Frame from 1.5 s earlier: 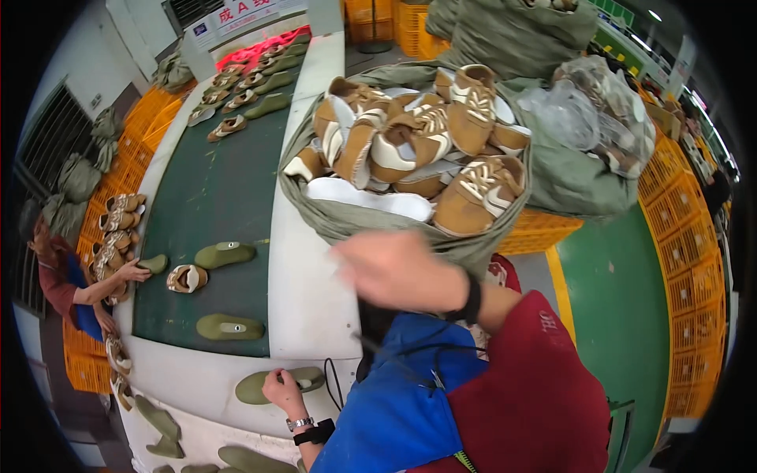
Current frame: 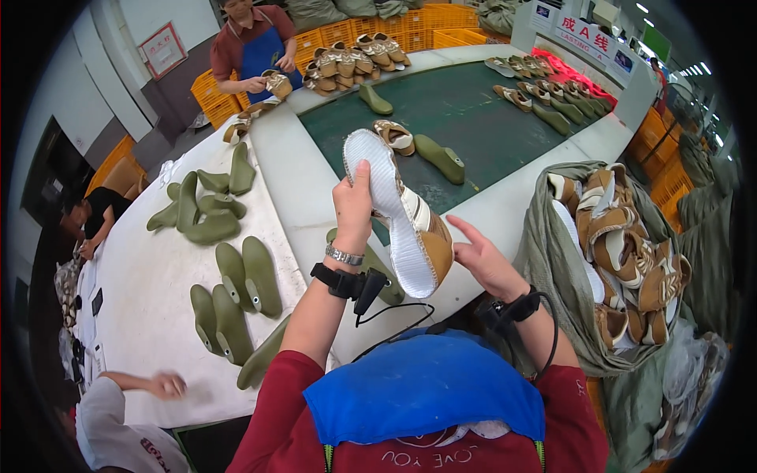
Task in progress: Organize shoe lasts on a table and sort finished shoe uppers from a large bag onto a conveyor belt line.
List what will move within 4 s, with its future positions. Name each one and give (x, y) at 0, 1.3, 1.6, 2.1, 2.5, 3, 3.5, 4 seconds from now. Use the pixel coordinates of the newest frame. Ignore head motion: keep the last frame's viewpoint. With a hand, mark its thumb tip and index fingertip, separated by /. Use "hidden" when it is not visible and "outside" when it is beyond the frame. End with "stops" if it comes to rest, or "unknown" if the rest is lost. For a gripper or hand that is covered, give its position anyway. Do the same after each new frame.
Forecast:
brown and white shoe upper: (400, 215) (396, 233) (404, 238) (400, 230) (365, 222) (361, 225) (364, 168) (344, 154)
green shoe last: (369, 263) (369, 263) (369, 263) (369, 263) (369, 263) (369, 263) (369, 263) (356, 182)
left hand: (363, 161)/(376, 172) (360, 201)/(385, 198) (365, 207)/(397, 205) (353, 210)/(401, 209) (337, 212)/(371, 212) (310, 201)/(327, 197) (388, 269)/(380, 262) (386, 277)/(383, 278)
right hand: (455, 242)/(443, 225) (441, 254)/(442, 225) (428, 251)/(426, 214) (396, 243)/(402, 210) (405, 251)/(404, 219) (407, 284)/(406, 276) (380, 191)/(380, 185) (364, 179)/(353, 166)

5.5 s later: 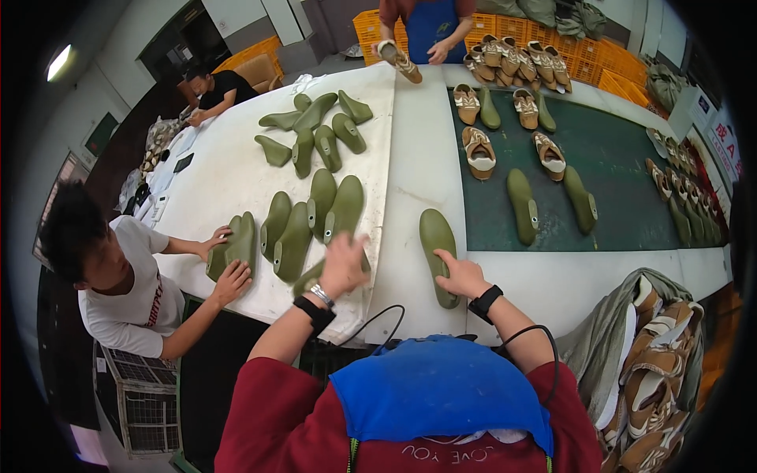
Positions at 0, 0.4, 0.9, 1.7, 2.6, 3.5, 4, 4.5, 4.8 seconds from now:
green shoe last: (439, 254) (442, 250) (446, 249) (443, 249) (450, 253) (458, 254) (471, 253) (478, 245) (478, 245)
green shoe last: (317, 274) (381, 226) (413, 231) (443, 227) stops
green shoe last: (344, 209) (344, 209) (344, 209) (363, 214) (421, 208) stops
green shoe last: (321, 202) (321, 202) (321, 202) (339, 192) (391, 214) stops
green shoe last: (293, 241) (293, 241) (293, 241) (293, 241) (353, 244) (359, 238) (359, 238) (359, 238) hidden
green shoe last: (274, 225) (274, 225) (274, 225) (274, 225) (324, 225) (332, 222) stops
green shoe last: (241, 246) (241, 246) (241, 246) (241, 246) (241, 246) (307, 235) (316, 239) stops
green shoe last: (222, 248) (222, 248) (222, 248) (222, 248) (222, 248) (280, 230) (296, 240) stops
left hand: (366, 273)/(365, 239) (376, 246)/(351, 238) (423, 264)/(410, 243) (339, 219)/(327, 200) (334, 255)/(315, 241) (312, 260)/(300, 263) (425, 282)/(434, 254) (472, 313)/(503, 286) (473, 320)/(500, 302)
right hand: (442, 278)/(439, 252) (442, 278)/(440, 251) (433, 275)/(441, 250) (435, 273)/(442, 252) (438, 271)/(448, 252) (438, 268)/(450, 253) (456, 275)/(465, 254) (531, 315)/(538, 317) (633, 460)/(645, 464)

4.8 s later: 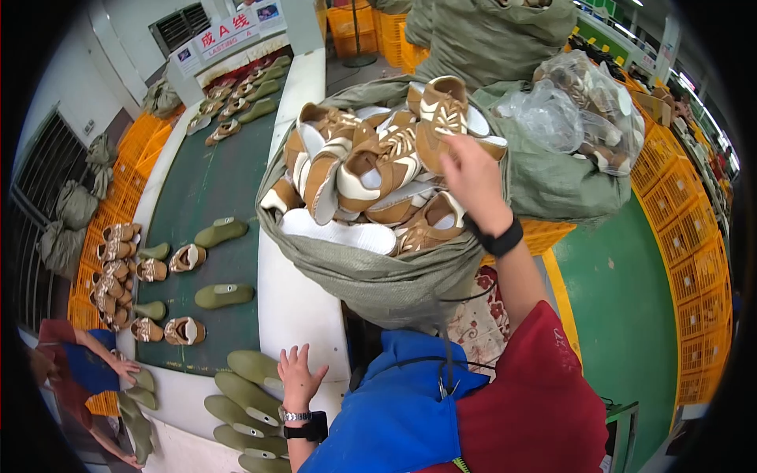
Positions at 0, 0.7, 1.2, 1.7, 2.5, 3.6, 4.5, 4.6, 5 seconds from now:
brown and white shoe upper: (440, 123) (268, 315) (282, 424) (228, 457) (199, 424) (203, 380) (194, 379) (194, 382) (201, 381)
left hand: (325, 370)/(304, 346) (249, 373)/(247, 352) (217, 374)/(219, 349) (264, 471)/(238, 455) (227, 446)/(204, 444) (225, 404)/(205, 399) (212, 417)/(221, 420) (209, 420)/(220, 422) (233, 404)/(208, 399)
right hand: (440, 160)/(447, 137) (375, 315)/(333, 242) (255, 372)/(226, 355) (260, 449)/(214, 439) (223, 417)/(196, 414) (230, 398)/(216, 394) (235, 404)/(214, 403) stops

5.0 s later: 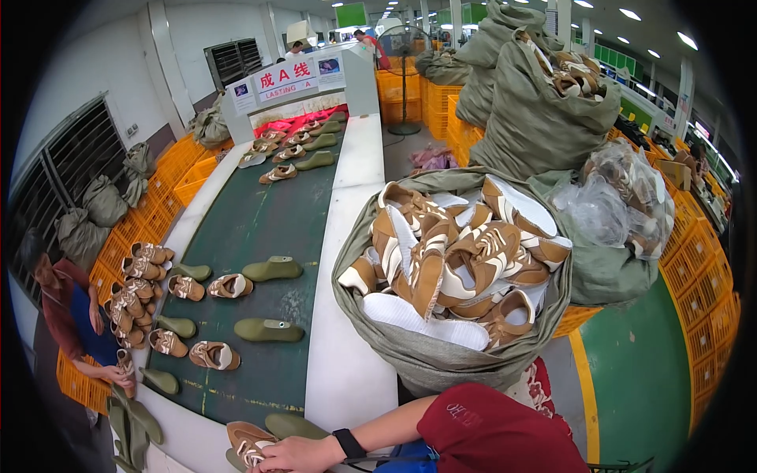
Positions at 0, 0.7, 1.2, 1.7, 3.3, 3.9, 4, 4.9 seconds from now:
brown and white shoe upper: (255, 449) (279, 457) (268, 463) outside (222, 410) (216, 392) stops
green shoe last: (296, 427) (296, 427) (296, 427) (288, 419) (265, 380) stops
green shoe last: (266, 443) (266, 443) (266, 443) (266, 443) (286, 452) (291, 455) (291, 455) (307, 450)
green shoe last: hidden hidden hidden hidden (262, 464) (304, 467) stops
left hand: outside/(255, 465) (282, 472)/(262, 462) outside/(243, 467) outside (311, 467)/(285, 470) (296, 471)/(271, 472) (289, 471)/(264, 472) outside
right hand: outside/(264, 472) outside/(268, 458) (306, 453)/(292, 443) (307, 429)/(290, 422) (231, 421)/(228, 412) (264, 446)/(258, 443) (274, 453)/(267, 449) (318, 459)/(302, 455)

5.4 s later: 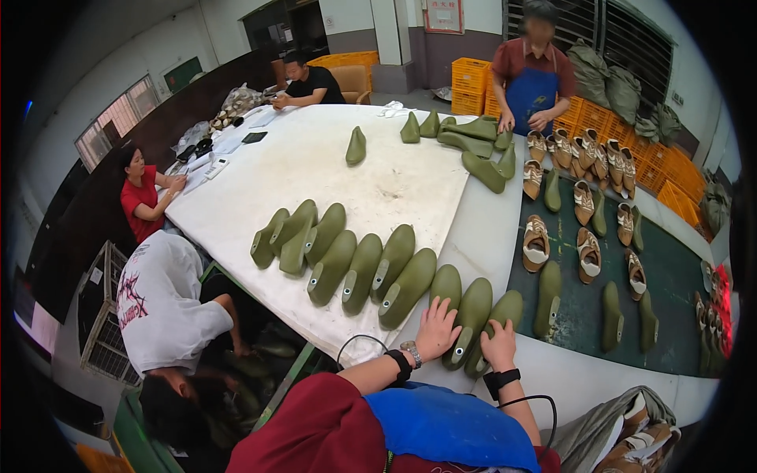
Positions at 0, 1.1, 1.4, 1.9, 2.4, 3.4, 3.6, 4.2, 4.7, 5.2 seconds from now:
brown and white shoe upper: hidden hidden hidden (640, 430) (546, 367) (546, 367) (546, 367) (520, 385) (523, 386) (535, 386)
brown and white shoe upper: hidden outside outside outside outside (576, 401) (558, 396) (553, 389) (560, 396) (560, 396)
green shoe last: (497, 329) (518, 342) stops
green shoe last: (444, 298) (463, 322) (458, 321) (478, 324) stops
left hand: (458, 330)/(454, 309) (470, 332)/(472, 315) (466, 331)/(467, 313) (484, 347)/(499, 327) (470, 383)/(495, 372) (530, 386)/(542, 373) (519, 377)/(520, 384) (501, 384)/(518, 371) (500, 394)/(515, 387) (548, 463)/outside
right hand: (484, 335)/(492, 322) (542, 459)/(564, 441) outside (540, 465)/(562, 472) (529, 427)/(539, 413) (598, 437)/(612, 420) (560, 407)/(601, 402) (521, 415)/(525, 412) outside outside

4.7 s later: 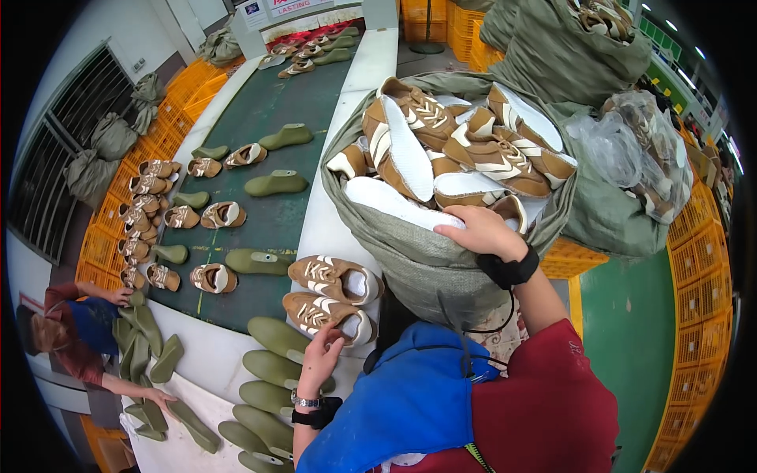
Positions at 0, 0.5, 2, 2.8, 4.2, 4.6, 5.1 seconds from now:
brown and white shoe upper: (405, 207) (406, 221) (483, 235) stops
large green sack of shoe uppers: (450, 189) (450, 189) (451, 197) (455, 188) (465, 151) (447, 149) (433, 169)
left hand: (340, 340)/(332, 322) (396, 281)/(403, 246) (414, 282)/(421, 261) (402, 287)/(397, 293) (345, 118)/(359, 118) (349, 94)/(351, 101) (335, 114)/(317, 90)
right hand: (445, 230)/(451, 216) (443, 250)/(440, 208) (469, 293)/(474, 267) (555, 219)/(561, 214) (604, 135)/(590, 123) (564, 98)/(557, 93) (551, 137)/(557, 138)

